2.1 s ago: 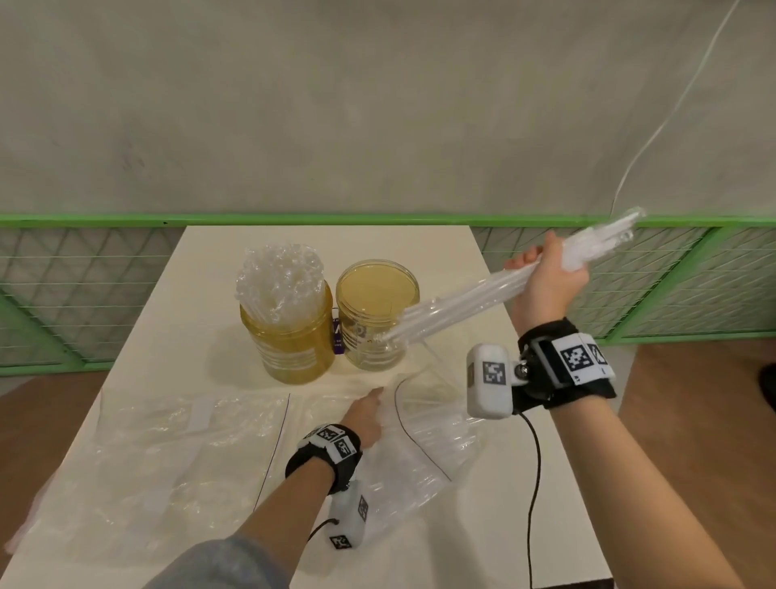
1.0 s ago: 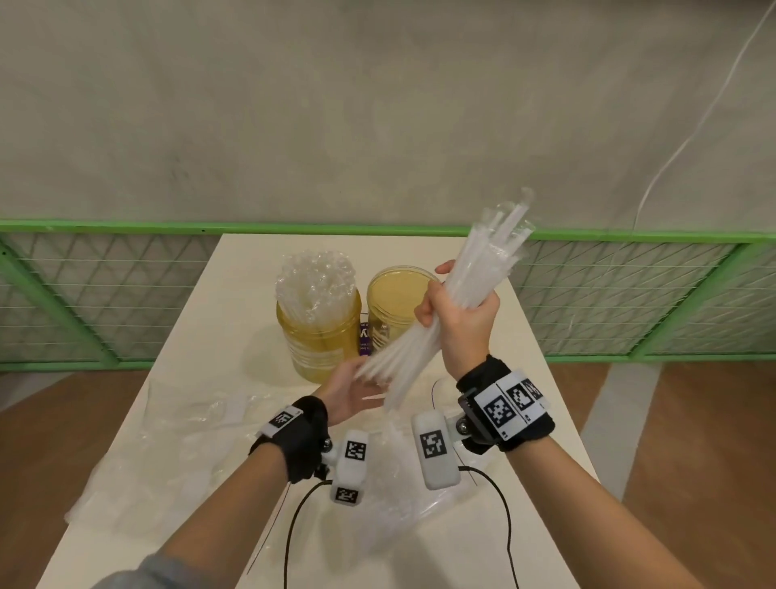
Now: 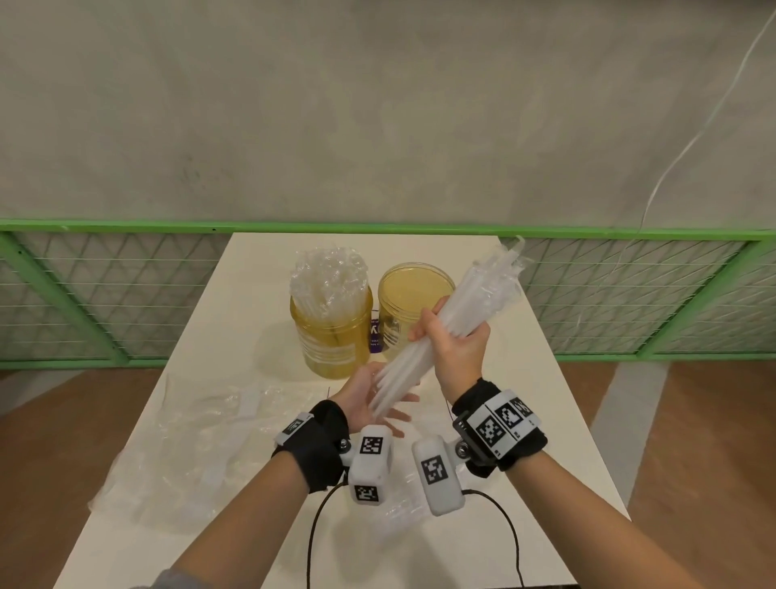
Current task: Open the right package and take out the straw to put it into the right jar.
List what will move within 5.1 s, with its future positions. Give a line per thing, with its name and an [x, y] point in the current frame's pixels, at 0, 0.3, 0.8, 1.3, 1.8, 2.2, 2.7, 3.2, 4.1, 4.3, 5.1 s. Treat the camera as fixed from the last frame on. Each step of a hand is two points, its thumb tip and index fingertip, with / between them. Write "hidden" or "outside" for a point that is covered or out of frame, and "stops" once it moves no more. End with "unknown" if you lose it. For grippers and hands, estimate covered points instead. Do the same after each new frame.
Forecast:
bundle of wrapped straws: [444, 328] [446, 332] [435, 330] [468, 244] [433, 286] [405, 297] stops
bundle of wrapped straws: hidden hidden hidden hidden hidden hidden hidden hidden [449, 411] [453, 409] [483, 401]
clear zip bag of straws: [403, 468] [403, 468] [403, 468] [412, 449] [416, 446] [414, 442] [415, 432] [419, 429] [404, 430] stops
left hand: [387, 369]/[417, 387] [389, 369]/[411, 373] [379, 367]/[392, 373] [402, 426]/[398, 409] [413, 447]/[401, 403] [412, 446]/[402, 403] [412, 410]/[409, 374] [445, 445]/[434, 386] [439, 437]/[431, 397] [437, 436]/[423, 395] [428, 438]/[414, 401]
right hand: [421, 313]/[430, 317] [420, 318]/[431, 320] [405, 323]/[408, 326] [458, 232]/[461, 243] [412, 289]/[433, 291] [412, 300]/[426, 287] [476, 402]/[477, 412] [487, 433]/[488, 437] [459, 396]/[471, 412] [481, 393]/[492, 405] [524, 379]/[536, 382]

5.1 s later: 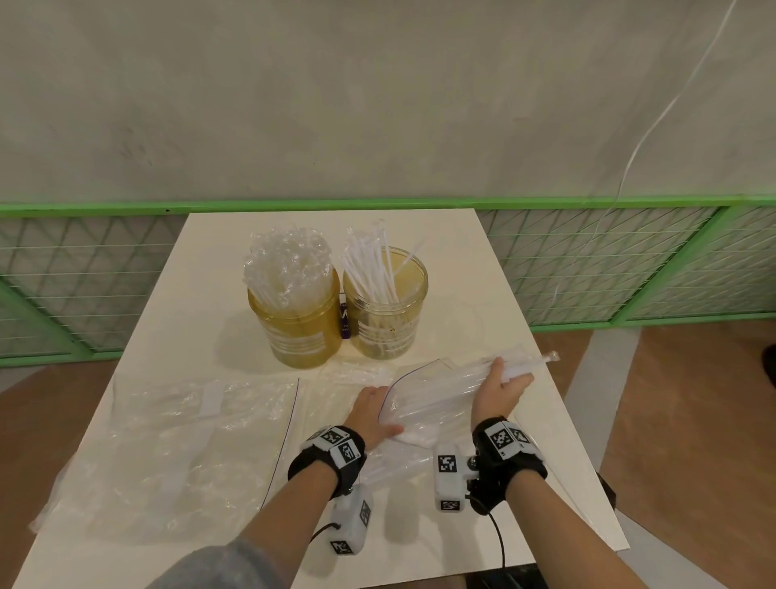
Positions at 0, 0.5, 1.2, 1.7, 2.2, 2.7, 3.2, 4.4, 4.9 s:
bundle of wrapped straws: [458, 385] [451, 383] [466, 366] [502, 327] [483, 326] [533, 308] [498, 315] [401, 344] [405, 326]
single wrapped straw: hidden hidden hidden hidden [410, 342] [383, 353] [386, 335] stops
left hand: [404, 425]/[389, 387] [401, 425]/[390, 384] [391, 408]/[381, 407] [401, 415]/[381, 374] [394, 397]/[400, 351] [402, 393]/[397, 383] [358, 370]/[369, 354] [340, 360]/[380, 384] [335, 340]/[369, 350]
right hand: [500, 361]/[512, 363] [482, 351]/[474, 355] [502, 325]/[497, 332] [554, 272]/[551, 281] [521, 269]/[521, 277] [579, 252]/[580, 260] [548, 265]/[550, 273] [388, 306]/[394, 320] [395, 296]/[401, 307]

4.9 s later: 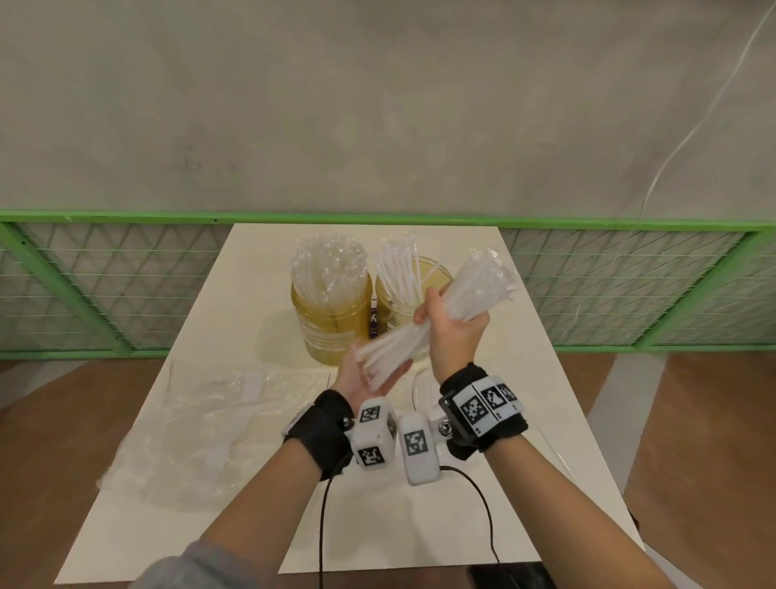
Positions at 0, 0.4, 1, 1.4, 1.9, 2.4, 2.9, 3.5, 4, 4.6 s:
bundle of wrapped straws: [434, 321] [438, 327] [429, 313] [493, 229] [437, 252] [437, 254] [411, 277] hidden hidden hidden
single wrapped straw: [552, 452] [552, 452] [552, 452] [552, 452] [552, 452] [552, 452] [552, 452] [557, 446] [560, 442] [541, 351]
left hand: [367, 334]/[397, 346] [382, 343]/[391, 344] [429, 357]/[433, 332] [405, 399]/[399, 369] [411, 432]/[403, 390] [412, 428]/[403, 392] [411, 425]/[404, 391] [413, 423]/[407, 395] [400, 415]/[402, 403] [434, 374]/[420, 345]
right hand: [427, 292]/[432, 301] [423, 309]/[429, 313] [395, 319]/[403, 313] [470, 219]/[467, 231] [427, 234]/[430, 242] [436, 242]/[440, 243] [412, 255]/[440, 232] [415, 282]/[415, 277] [526, 441]/[543, 428] [555, 335]/[558, 328]

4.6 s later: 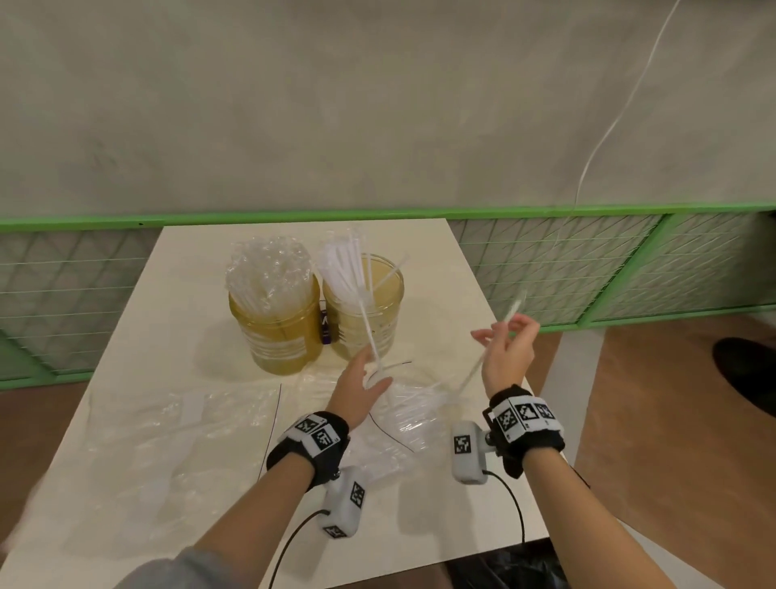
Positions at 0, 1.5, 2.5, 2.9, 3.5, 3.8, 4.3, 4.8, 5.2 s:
bundle of wrapped straws: hidden [411, 398] [433, 374] [459, 321] [440, 303] [425, 313] [405, 310] [421, 314] [416, 312]
clear zip bag of straws: [370, 431] [355, 422] [351, 429] [356, 424] [362, 427] stops
left hand: [389, 376]/[374, 347] [382, 435]/[378, 408] [372, 439]/[368, 398] [346, 392]/[360, 381] [347, 377]/[370, 367] [370, 360]/[395, 357] [363, 341]/[380, 375] [368, 348]/[383, 360] [360, 349]/[386, 358]
right hand: [505, 327]/[508, 320] [397, 390]/[404, 409] [440, 344]/[436, 355] [467, 279]/[467, 290] [428, 275]/[441, 275] [407, 299]/[410, 296] [366, 324]/[386, 294] [389, 312]/[396, 298] [382, 304]/[385, 319]

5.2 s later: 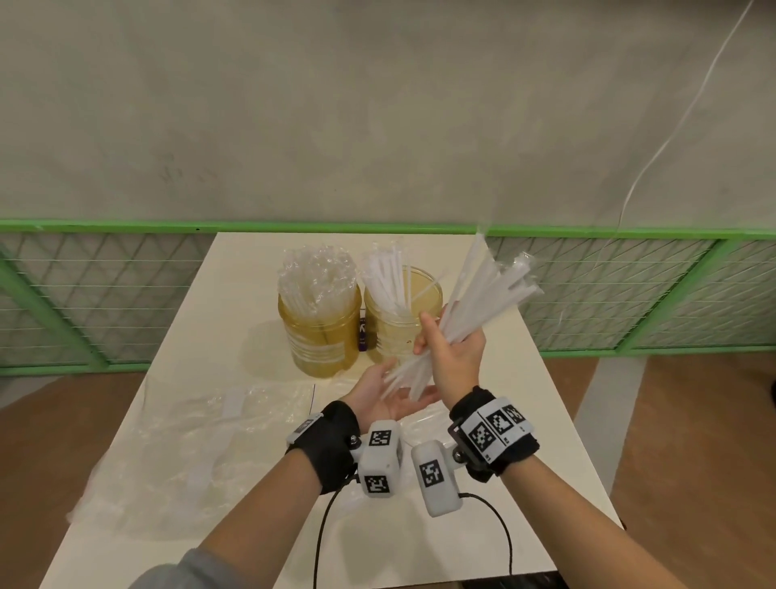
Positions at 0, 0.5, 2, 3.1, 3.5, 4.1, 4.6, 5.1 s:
bundle of wrapped straws: [458, 324] [478, 237] [399, 287] hidden hidden hidden hidden hidden
left hand: [399, 357]/[423, 368] [395, 400]/[401, 405] [397, 409]/[392, 397] [401, 402]/[399, 380] [391, 429]/[397, 389] [390, 439]/[391, 394] [411, 415]/[415, 394] [417, 439]/[445, 403]
right hand: [426, 315]/[429, 328] [462, 221]/[455, 232] [440, 264]/[455, 244] [443, 423]/[454, 442] [429, 415]/[457, 429] [432, 414]/[437, 427] [443, 409]/[445, 426] [455, 402]/[456, 407]

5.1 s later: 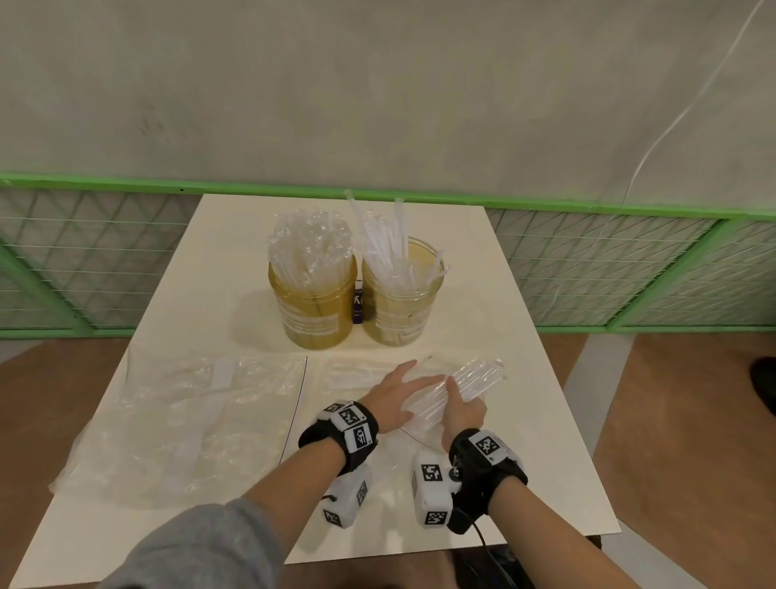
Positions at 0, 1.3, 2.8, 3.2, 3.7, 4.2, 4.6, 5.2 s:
bundle of wrapped straws: [439, 396] [475, 337] [452, 327] [518, 213] [443, 225] [411, 251] [398, 262] hidden
left hand: [410, 413]/[440, 378] [426, 408]/[417, 382] [387, 364]/[401, 377] [395, 377]/[394, 379] [400, 383]/[396, 380] [398, 384]/[395, 382] [392, 389]/[398, 382] [412, 278]/[363, 237]
right hand: [451, 377]/[451, 382] [461, 318]/[458, 324] [415, 330]/[413, 337] [479, 214]/[466, 221] [429, 217]/[436, 235] [396, 258]/[419, 257] [413, 250]/[433, 229] [412, 271]/[462, 225]

